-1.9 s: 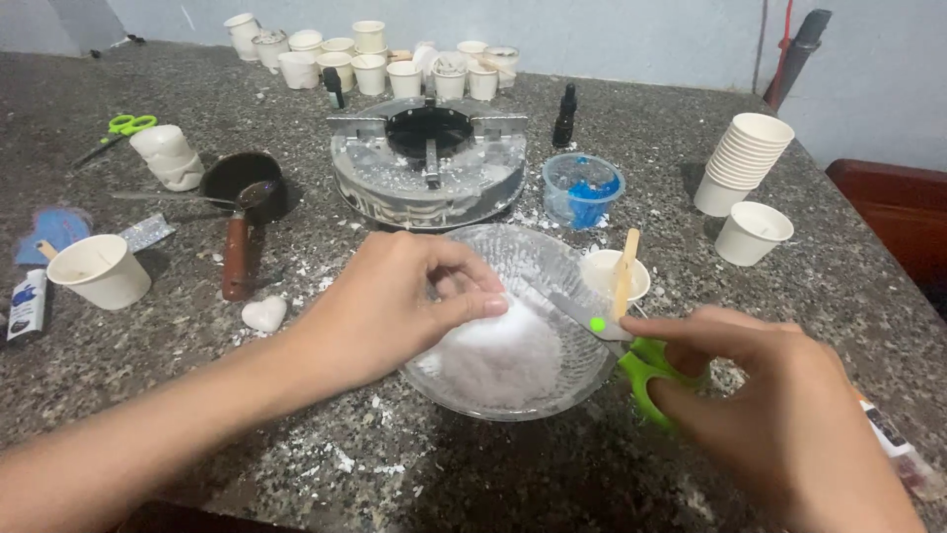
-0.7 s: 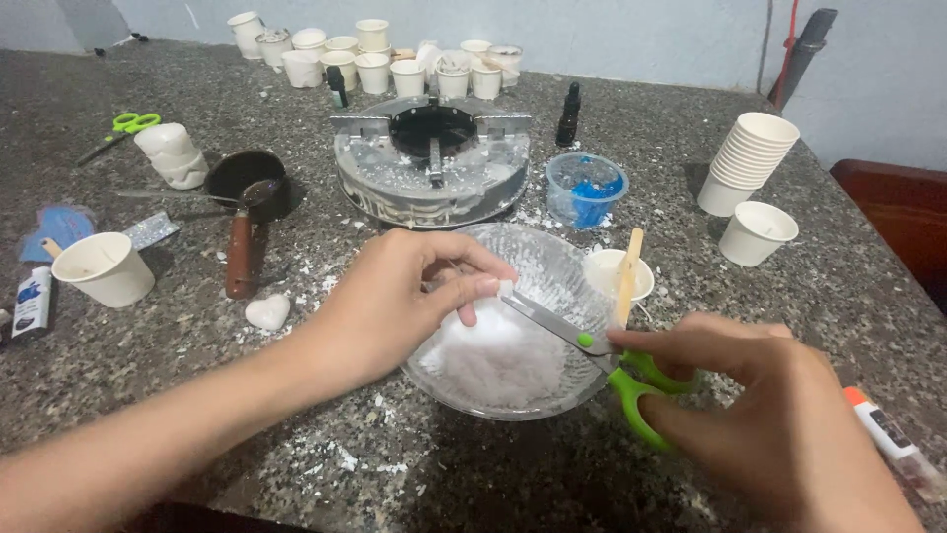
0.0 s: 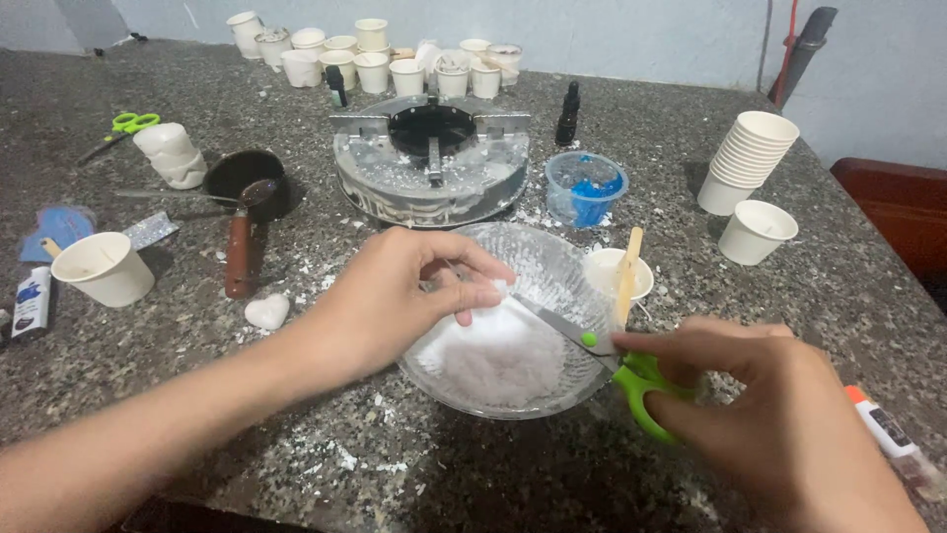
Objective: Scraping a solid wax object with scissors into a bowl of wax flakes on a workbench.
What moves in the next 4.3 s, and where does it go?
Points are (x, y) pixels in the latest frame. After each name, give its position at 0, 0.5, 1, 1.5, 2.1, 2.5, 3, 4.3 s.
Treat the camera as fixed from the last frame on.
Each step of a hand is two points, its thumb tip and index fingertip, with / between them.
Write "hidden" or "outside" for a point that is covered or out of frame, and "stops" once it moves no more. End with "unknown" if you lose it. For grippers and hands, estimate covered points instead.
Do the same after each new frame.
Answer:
green-handled scissors: (607, 351) (605, 354) (606, 354) (608, 358) (644, 319) (645, 313) (641, 327) (605, 353)
left hand: (497, 304)/(510, 283) (504, 299)/(520, 281) (507, 306)/(523, 286) (497, 293)/(521, 279) (480, 332)/(493, 312) (485, 301)/(477, 314) (498, 297)/(503, 316) (497, 295)/(510, 280)
right hand: (640, 394)/(605, 346) (628, 398)/(600, 347) (639, 398)/(606, 349) (637, 399)/(609, 365) (657, 370)/(650, 302) (662, 364)/(652, 306) (664, 393)/(648, 320) (626, 401)/(597, 348)

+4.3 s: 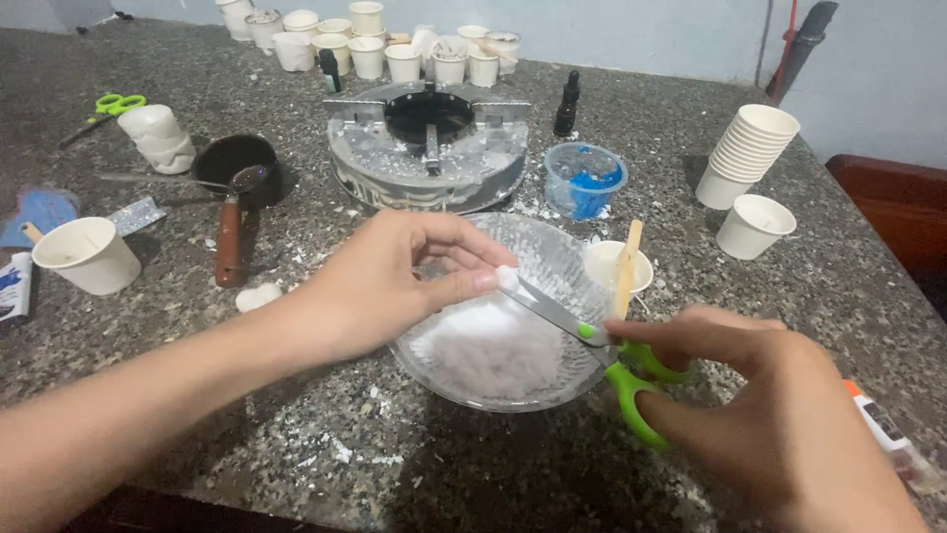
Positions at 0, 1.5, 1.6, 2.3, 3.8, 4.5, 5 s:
green-handled scissors: (604, 345) (641, 323) (639, 322) (638, 325) (612, 347) (603, 343) (606, 352)
left hand: (496, 285)/(509, 269) (499, 280)/(498, 306) (481, 312)/(492, 303) (473, 333)/(475, 311) (507, 286)/(519, 273) (499, 274)/(521, 263) (486, 245)/(509, 231)
right hand: (625, 392)/(596, 340) (657, 373)/(643, 318) (662, 375)/(646, 319) (666, 378)/(648, 323) (642, 397)/(617, 343) (618, 384)/(605, 344) (639, 399)/(610, 349)

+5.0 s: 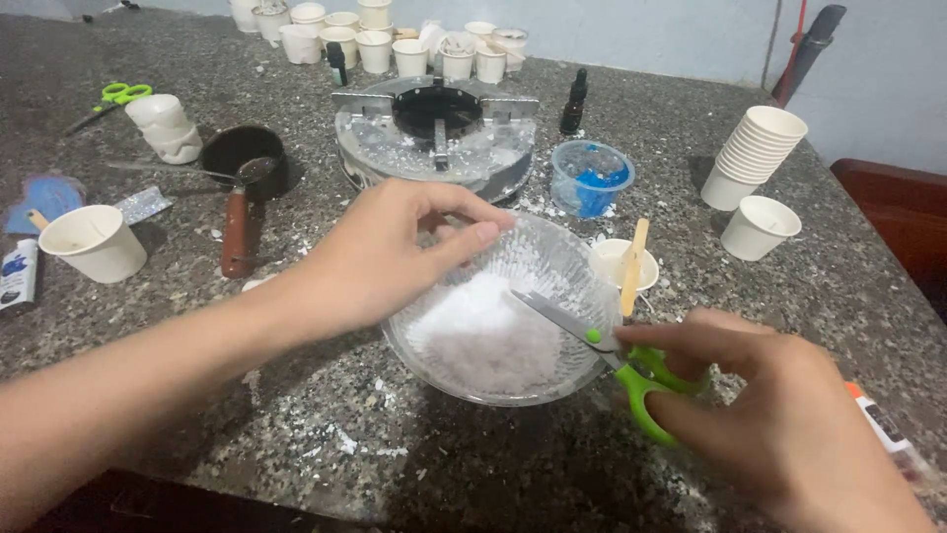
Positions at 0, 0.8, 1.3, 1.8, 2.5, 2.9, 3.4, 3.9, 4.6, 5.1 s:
green-handled scissors: (610, 349) (651, 316) (653, 314) (646, 316) (627, 320) (620, 331) (613, 338) (609, 340) (618, 349) (634, 345)
small white wax piece: hidden hidden hidden hidden hidden (542, 243) (524, 265) (513, 269) hidden hidden
left hand: (494, 240)/(516, 227) (482, 302)/(493, 298) (444, 301)/(457, 305) (445, 308)/(432, 328) (517, 257)/(506, 254) (540, 251)/(534, 252) (523, 275)/(515, 272) (508, 276)/(504, 276) (502, 275)/(495, 281) (496, 314)/(514, 304)
right hand: (642, 397)/(614, 347) (663, 370)/(655, 309) (669, 375)/(659, 308) (665, 368)/(651, 318) (650, 376)/(634, 311) (636, 391)/(612, 321) (634, 392)/(613, 324) (630, 396)/(603, 322) (650, 393)/(616, 341) (665, 393)/(643, 347)

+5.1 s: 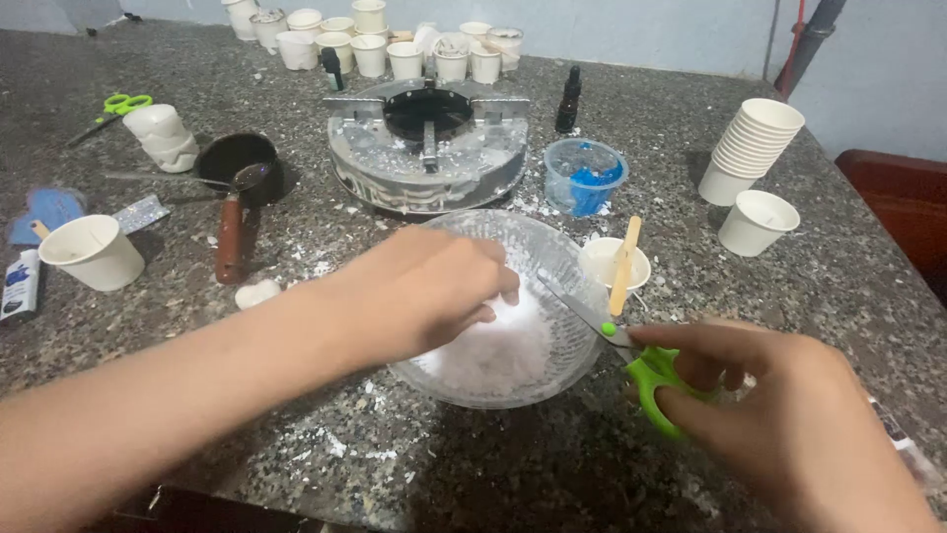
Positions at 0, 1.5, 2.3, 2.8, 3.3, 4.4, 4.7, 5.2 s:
green-handled scissors: (623, 343) (591, 339) (609, 331) (626, 334) (664, 294) (566, 72) (666, 14) (672, 156)
white cylindrical wax block: (152, 124) (152, 124) (152, 124) (152, 124) (152, 124) (152, 124) (152, 124) (106, 25)
left hand: (484, 315)/(502, 304) (493, 282)/(488, 282) (488, 272)/(495, 273) (454, 239)/(466, 236) (484, 235)/(508, 230) (175, 47)/(168, 81) (68, 59)/(50, 77) (167, 86)/(126, 64)
right hand: (655, 391)/(632, 345) (627, 391)/(596, 329) (630, 380)/(606, 318) (662, 380)/(623, 333) (697, 303)/(666, 304) (616, 72)/(585, 95) (711, 9)/(672, 55) (753, 165)/(697, 136)

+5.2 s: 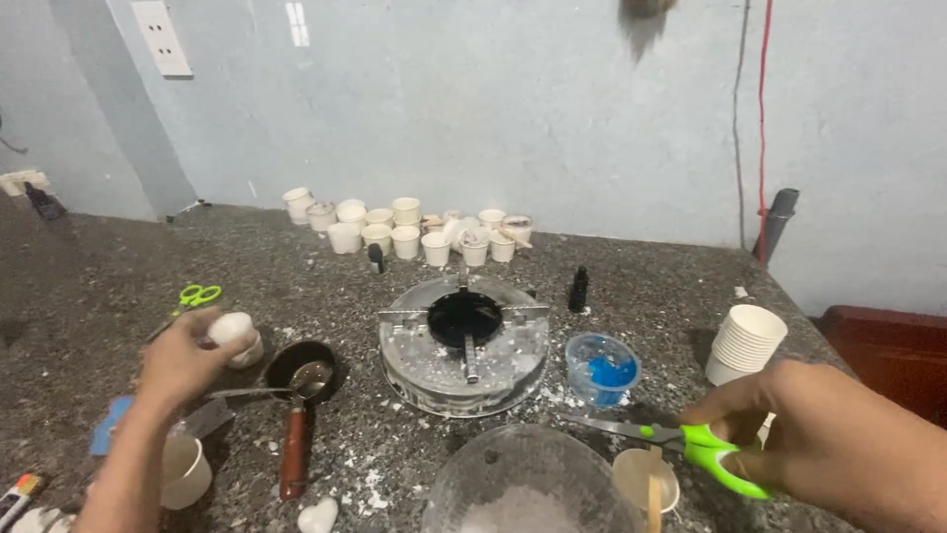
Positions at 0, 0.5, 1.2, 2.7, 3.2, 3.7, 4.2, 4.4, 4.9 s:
green-handled scissors: (667, 437) (632, 465) (592, 481) outside outside outside outside outside (581, 504)
white cylindrical wax block: (231, 330) (223, 288) (499, 384) (530, 431) (526, 433) (491, 419) (476, 419) (467, 413) (456, 419)
left hand: (253, 338)/(222, 315) (248, 319)/(226, 260) (460, 366)/(497, 361) (521, 444)/(525, 394) (521, 446)/(531, 393) (488, 443)/(494, 387) (457, 421)/(472, 376) (435, 404)/(467, 373) (420, 398)/(459, 369)
right hand: (732, 469)/(685, 426) (677, 483)/(639, 466) (645, 500)/(603, 461) (527, 464)/(520, 409) (522, 479)/(525, 409) (563, 512)/(555, 485) outside/(544, 518) outside/(562, 532) outside/(593, 495)

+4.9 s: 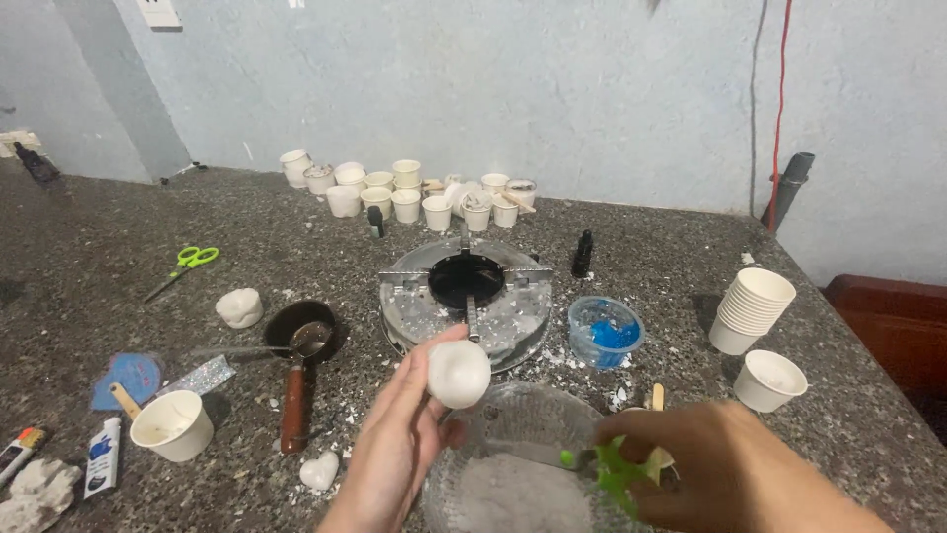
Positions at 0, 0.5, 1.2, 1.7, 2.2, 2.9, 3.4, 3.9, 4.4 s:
green-handled scissors: (584, 462) (576, 456) (601, 454) (624, 439) (595, 295) (624, 418) (608, 445) stops
white cylindrical wax block: (459, 373) (454, 393) (475, 413) (501, 448) (482, 281) (490, 392) (499, 396) (500, 396) (492, 402)
left hand: (421, 356)/(461, 329) (460, 372)/(493, 363) (499, 387)/(511, 414) (539, 467)/(526, 436) (487, 281)/(491, 287) (546, 422)/(513, 345) (554, 434)/(506, 327) (566, 442)/(524, 352) (555, 438)/(519, 354)
right hand: (648, 497)/(595, 455) (631, 509)/(588, 446) (643, 498)/(621, 469) (660, 480)/(631, 455) (621, 328)/(663, 347) (670, 463)/(635, 422) (658, 492)/(620, 448) (643, 505)/(619, 442) (661, 496)/(617, 440)

